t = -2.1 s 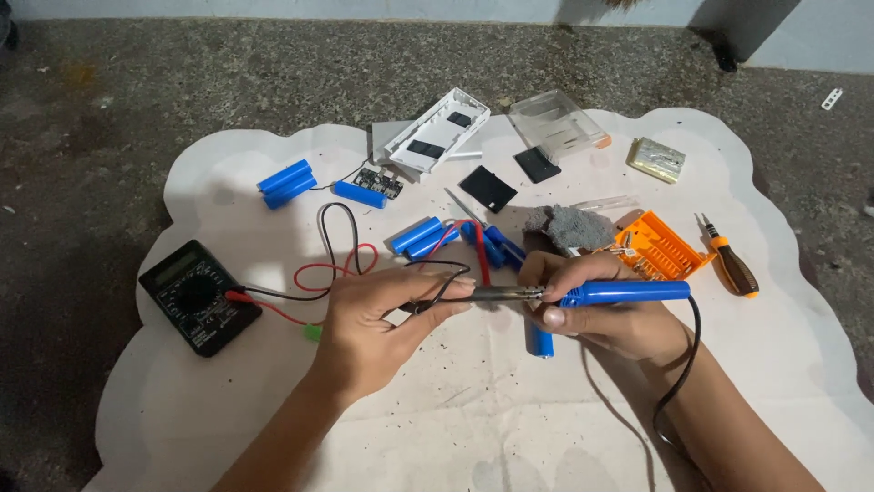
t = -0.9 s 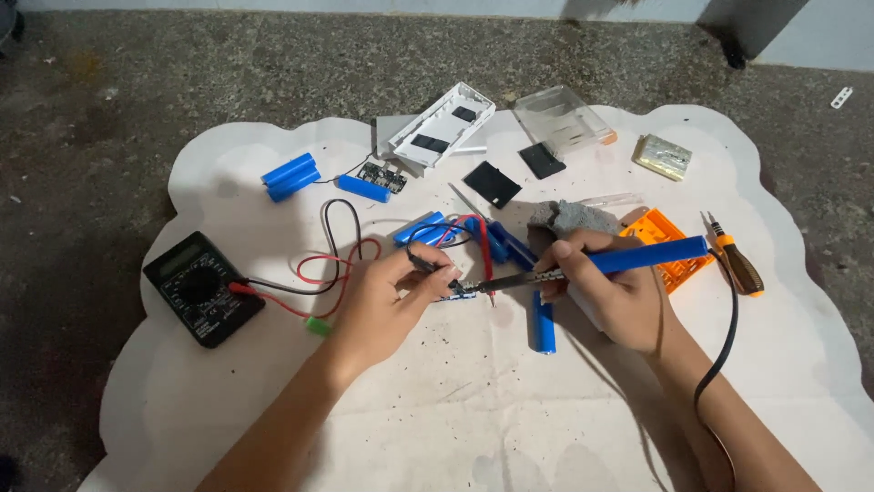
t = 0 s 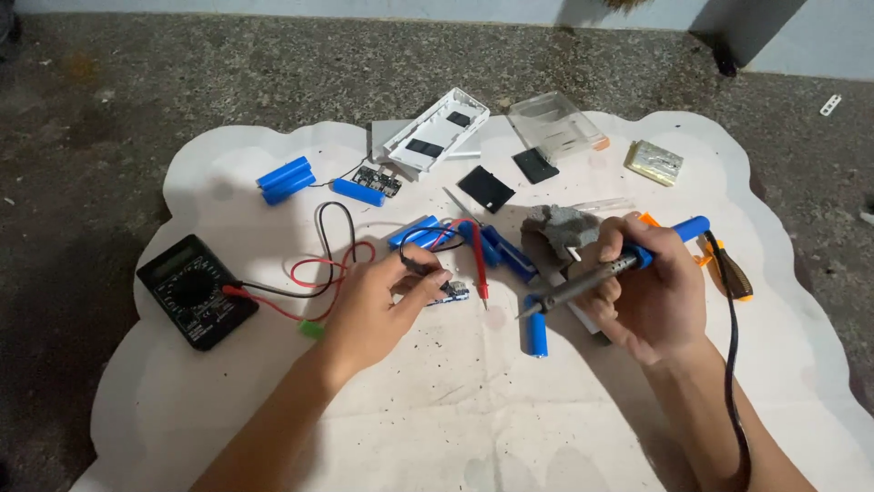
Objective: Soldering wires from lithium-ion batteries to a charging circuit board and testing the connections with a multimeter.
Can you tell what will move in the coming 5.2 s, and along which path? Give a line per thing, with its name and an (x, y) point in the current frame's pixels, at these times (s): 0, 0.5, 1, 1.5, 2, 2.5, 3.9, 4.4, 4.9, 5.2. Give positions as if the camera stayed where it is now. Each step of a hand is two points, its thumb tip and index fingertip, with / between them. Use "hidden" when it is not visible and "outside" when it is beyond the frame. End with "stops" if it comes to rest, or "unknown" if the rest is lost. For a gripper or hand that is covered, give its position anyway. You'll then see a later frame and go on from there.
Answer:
blue soldering iron: (623, 264) (579, 298) (568, 298) (571, 296) (565, 284) (562, 287) (563, 284) (560, 291) (558, 294) (570, 294)
left hand: (441, 278)/(440, 276) (461, 260)/(443, 267) (457, 257)/(442, 267) (456, 260)/(441, 267) (441, 270)/(430, 272) (442, 273)/(440, 271) (439, 271)/(435, 271) (439, 268)/(434, 270) (444, 270)/(437, 269) (448, 273)/(441, 268)
right hand: (640, 221)/(608, 255) (547, 272)/(520, 296) (540, 270)/(508, 294) (552, 269)/(513, 292) (534, 262)/(522, 289) (524, 265)/(520, 292) (555, 242)/(552, 272) (550, 252)/(551, 285) (544, 255)/(551, 295) (549, 255)/(558, 292)

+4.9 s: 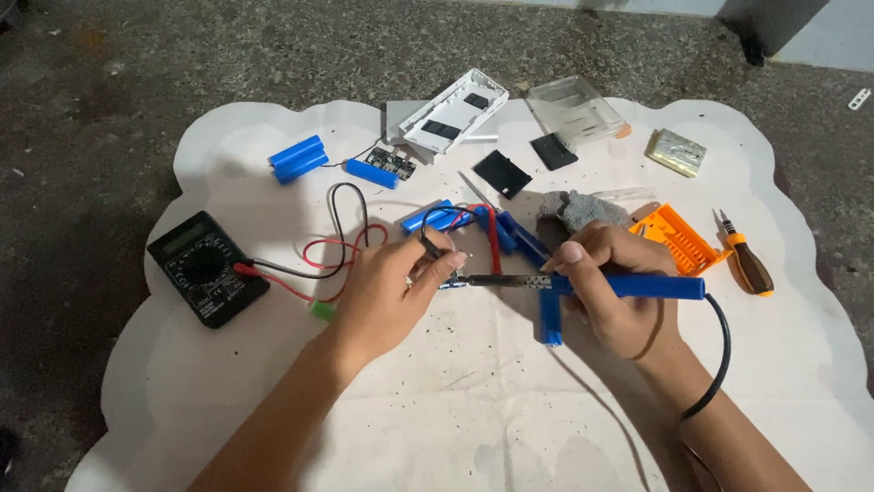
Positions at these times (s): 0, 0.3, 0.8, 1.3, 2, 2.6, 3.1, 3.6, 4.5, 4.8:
black multimeter probe: (433, 250) (441, 258) (439, 256) (425, 244) (411, 239) (411, 248) (389, 235) (400, 237) (435, 255) (438, 256)
small blue charging circuit board: (452, 283) (452, 283) (453, 278) (450, 267) (436, 288) (439, 284) (431, 278) (438, 270) (446, 269) (436, 267)
left hand: (459, 257)/(451, 255) (463, 260)/(456, 255) (460, 259)/(454, 253) (450, 247)/(444, 244) (435, 239)/(426, 250) (433, 253)/(430, 259) (410, 225)/(408, 246) (420, 233)/(420, 246) (456, 260)/(457, 258) (463, 261)/(462, 256)
right hand: (563, 244)/(569, 286) (570, 244)/(577, 282) (564, 247)/(575, 292) (587, 239)/(587, 279) (563, 259)/(564, 289) (550, 265)/(566, 304) (552, 262)/(566, 304) (554, 259)/(562, 294) (561, 255)/(572, 297) (562, 256)/(576, 304)

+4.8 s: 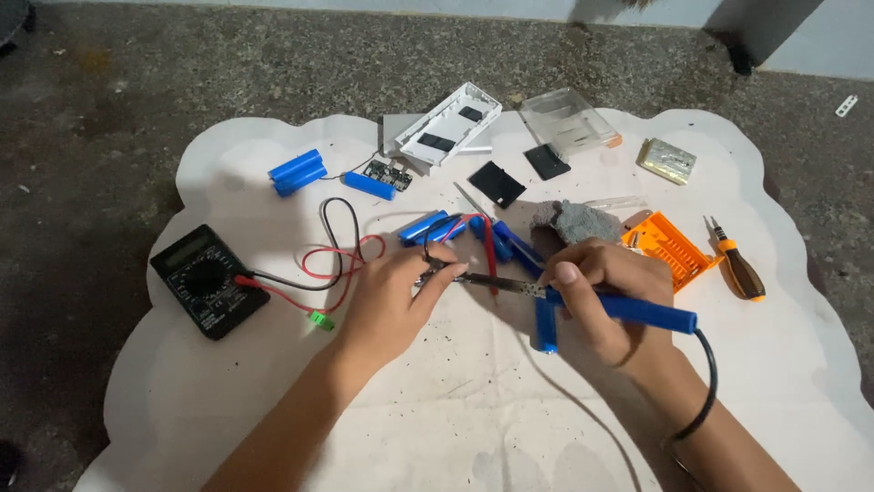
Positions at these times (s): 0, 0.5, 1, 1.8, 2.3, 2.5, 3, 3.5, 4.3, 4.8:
small blue charging circuit board: (434, 275) (432, 278) (427, 277) (428, 278) (424, 277) (422, 275) (430, 276) (452, 265) stops
left hand: (461, 268)/(460, 264) (463, 270)/(459, 265) (456, 266)/(456, 259) (460, 265)/(458, 259) (456, 264)/(454, 259) (454, 265)/(451, 261) (457, 265)/(462, 257) (466, 256)/(470, 247) (456, 258)/(455, 253) (456, 260)/(456, 254)
right hand: (557, 263)/(571, 310) (553, 260)/(567, 310) (555, 259)/(565, 307) (556, 255)/(560, 298) (551, 252)/(556, 298) (553, 261)/(557, 305) (545, 259)/(555, 304) (528, 259)/(531, 270) (549, 267)/(538, 287) (546, 269)/(540, 290)

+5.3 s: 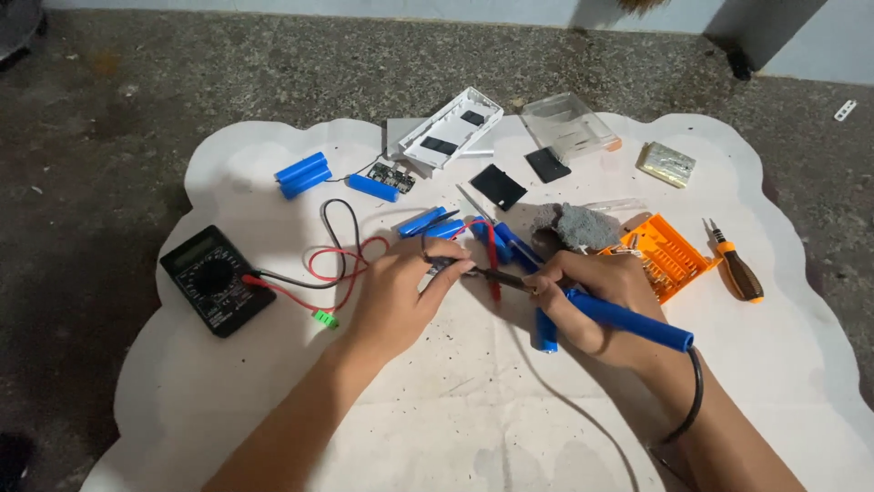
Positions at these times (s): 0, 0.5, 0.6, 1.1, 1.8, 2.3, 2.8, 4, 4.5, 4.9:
blue soldering iron: (574, 299) (577, 302) (579, 302) (582, 298) (575, 299) (578, 301) (575, 293) (556, 299) (596, 302) (578, 293)
black multimeter probe: (440, 261) (448, 265) (448, 265) (444, 257) (446, 262) (453, 263) (448, 260) (431, 254) (423, 256) (430, 256)
small blue charging circuit board: (451, 269) (454, 272) (455, 272) (467, 272) (464, 276) (464, 273) (463, 271) (453, 269) (460, 290) (461, 272)
left hand: (466, 264)/(465, 260) (471, 270)/(469, 262) (473, 271)/(473, 264) (469, 260)/(463, 256) (469, 265)/(469, 260) (473, 267)/(471, 264) (466, 266)/(468, 260) (447, 260)/(449, 250) (448, 260)/(446, 255) (452, 263)/(454, 254)
right hand: (540, 279)/(541, 301) (543, 280)/(541, 303) (543, 278)/(542, 303) (543, 276)/(539, 301) (540, 277)/(541, 302) (541, 277)/(543, 303) (537, 273)/(540, 300) (512, 284)/(516, 300) (546, 276)/(554, 308) (540, 269)/(545, 299)

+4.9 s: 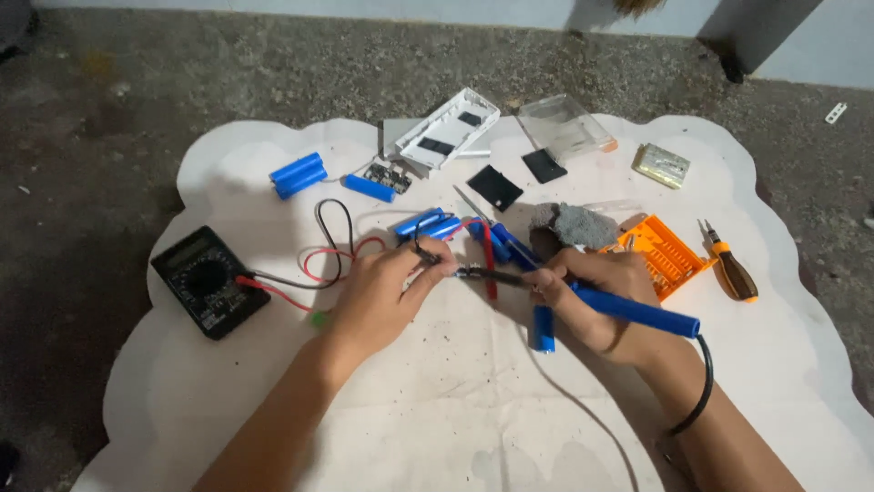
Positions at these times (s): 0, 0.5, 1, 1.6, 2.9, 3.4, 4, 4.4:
blue soldering iron: (576, 292) (564, 296) (566, 297) (561, 304) (562, 305) (557, 310) (557, 316) (555, 319)
right hand: (539, 269)/(543, 299) (531, 276)/(533, 303) (529, 275)/(532, 303) (524, 280)/(535, 309) (529, 280)/(530, 306) (529, 286)/(528, 310) (518, 292)/(521, 312) (520, 295)/(515, 306)

